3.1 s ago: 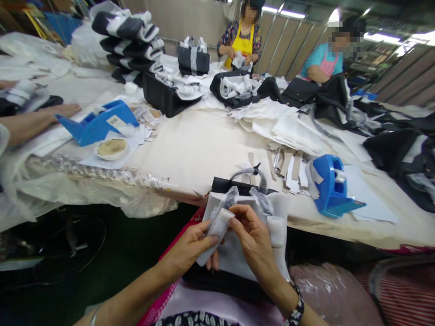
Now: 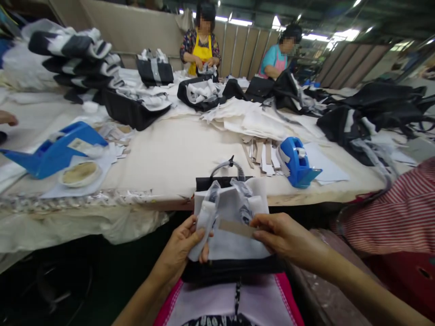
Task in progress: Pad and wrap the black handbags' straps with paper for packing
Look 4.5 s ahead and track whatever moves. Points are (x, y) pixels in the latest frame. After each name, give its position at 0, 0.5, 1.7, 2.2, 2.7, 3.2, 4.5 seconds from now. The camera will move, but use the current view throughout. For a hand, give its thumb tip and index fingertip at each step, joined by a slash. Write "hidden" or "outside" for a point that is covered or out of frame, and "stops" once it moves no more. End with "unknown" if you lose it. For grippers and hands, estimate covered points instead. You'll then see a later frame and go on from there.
black handbag with wrapped straps: (232, 226) (231, 228) (229, 229) (225, 234) (227, 238) stops
brown and white paper strip: (237, 228) (220, 230) (192, 223) (191, 225) (190, 228) (191, 226) (199, 231)
left hand: (209, 228)/(207, 224) (208, 228)/(197, 225) (205, 228)/(210, 229) (207, 227)/(209, 243) (205, 230)/(208, 233) (207, 227)/(209, 234) (208, 232)/(203, 231)
right hand: (254, 235)/(252, 241) (223, 233)/(217, 232) (210, 226)/(210, 231) (225, 234)/(216, 241) (202, 220)/(201, 230) (204, 217)/(194, 222) (219, 225)/(200, 231)

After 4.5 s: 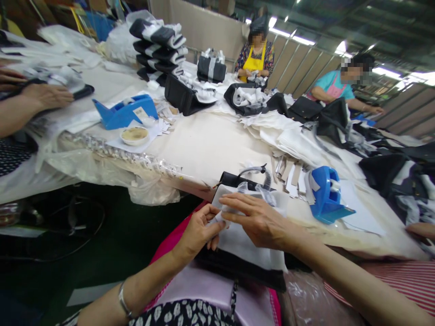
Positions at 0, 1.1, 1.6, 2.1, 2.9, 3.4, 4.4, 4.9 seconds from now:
brown and white paper strip: (221, 217) (225, 209) (226, 209) (224, 219) (225, 219) (225, 220) hidden hidden
left hand: (228, 221)/(221, 219) (227, 222)/(221, 217) (231, 223)/(219, 216) (232, 222)/(220, 209) (229, 224)/(225, 222) (232, 224)/(228, 220) unknown
right hand: (242, 218)/(224, 217) (359, 202)/(359, 199) (346, 223)/(350, 233) (245, 233)/(248, 246) (233, 229)/(231, 231) (237, 231)/(233, 225) unknown

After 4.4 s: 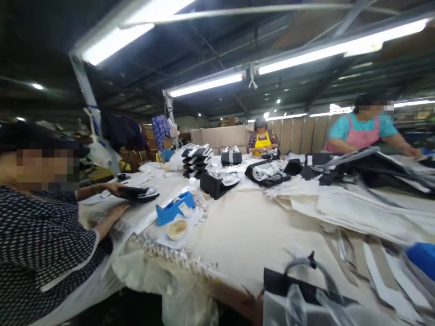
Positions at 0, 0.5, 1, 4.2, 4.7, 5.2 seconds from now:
black handbag with wrapped straps: hidden hidden outside (282, 261) (284, 262) (281, 260)

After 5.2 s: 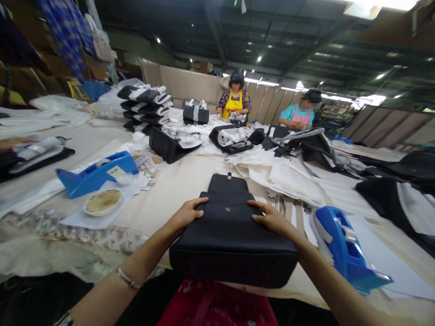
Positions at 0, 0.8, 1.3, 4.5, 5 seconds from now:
black handbag with wrapped straps: (231, 231) (237, 238) (237, 236) (209, 210) (209, 210)
left hand: (207, 213)/(210, 199) (209, 224)/(210, 200) (211, 218)/(228, 205) (206, 219)/(212, 234) unknown

